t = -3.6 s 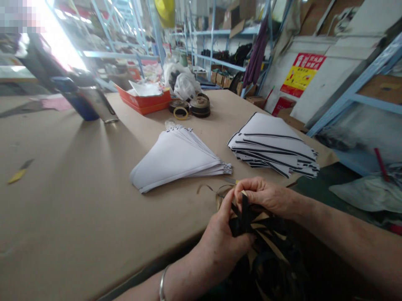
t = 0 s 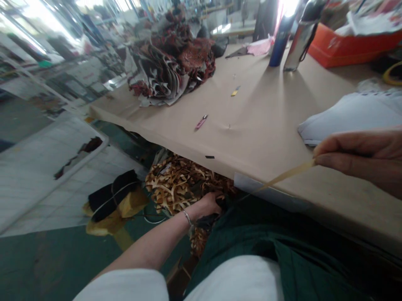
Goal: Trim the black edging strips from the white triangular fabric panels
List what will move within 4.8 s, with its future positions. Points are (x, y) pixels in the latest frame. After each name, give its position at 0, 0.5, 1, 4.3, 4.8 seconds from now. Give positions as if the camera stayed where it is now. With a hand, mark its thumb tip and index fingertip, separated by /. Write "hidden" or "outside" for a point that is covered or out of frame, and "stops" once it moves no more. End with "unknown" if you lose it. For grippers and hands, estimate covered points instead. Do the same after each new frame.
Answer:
tangled bundle of black and tan strips: (217, 213) (201, 191) (235, 192) (187, 203) (173, 213)
single black edging strip with tan backing: (289, 174) (295, 176) (302, 179) hidden hidden
left hand: (227, 203)/(227, 200) (192, 184)/(201, 162) (236, 191)/(239, 162) (187, 187)/(185, 180) (177, 188)/(176, 189)

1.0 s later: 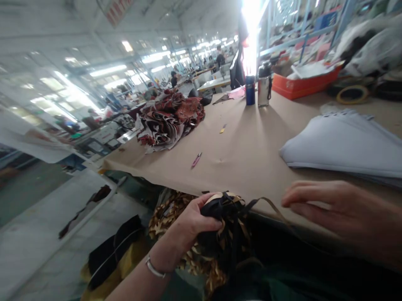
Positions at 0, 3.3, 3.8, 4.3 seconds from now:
tangled bundle of black and tan strips: (225, 230) (191, 248) (178, 263) hidden
single black edging strip with tan backing: (275, 209) hidden hidden (321, 219)
left hand: (223, 229)/(227, 197) (190, 229)/(188, 220) (181, 230)/(180, 231) (242, 226)/(248, 224)

